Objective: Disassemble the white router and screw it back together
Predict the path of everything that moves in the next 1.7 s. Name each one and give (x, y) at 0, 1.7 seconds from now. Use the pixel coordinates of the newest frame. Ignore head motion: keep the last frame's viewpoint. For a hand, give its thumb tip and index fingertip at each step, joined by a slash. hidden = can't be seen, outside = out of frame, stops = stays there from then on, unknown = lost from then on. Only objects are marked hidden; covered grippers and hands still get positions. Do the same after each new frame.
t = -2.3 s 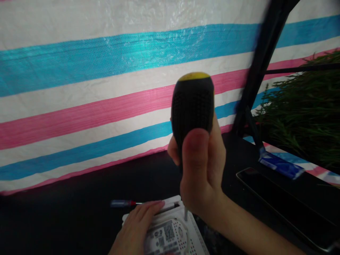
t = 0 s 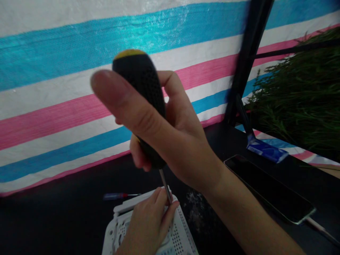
black and yellow screwdriver: (146, 127) (191, 165)
left hand: (171, 200)/(172, 204) outside/(111, 228)

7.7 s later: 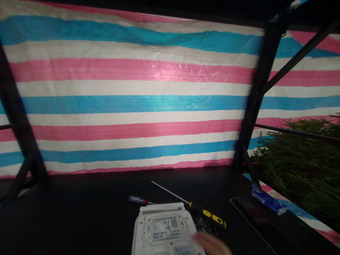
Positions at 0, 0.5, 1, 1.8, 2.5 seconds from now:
black and yellow screwdriver: (193, 206) (194, 197) (191, 153) (167, 161) (143, 165)

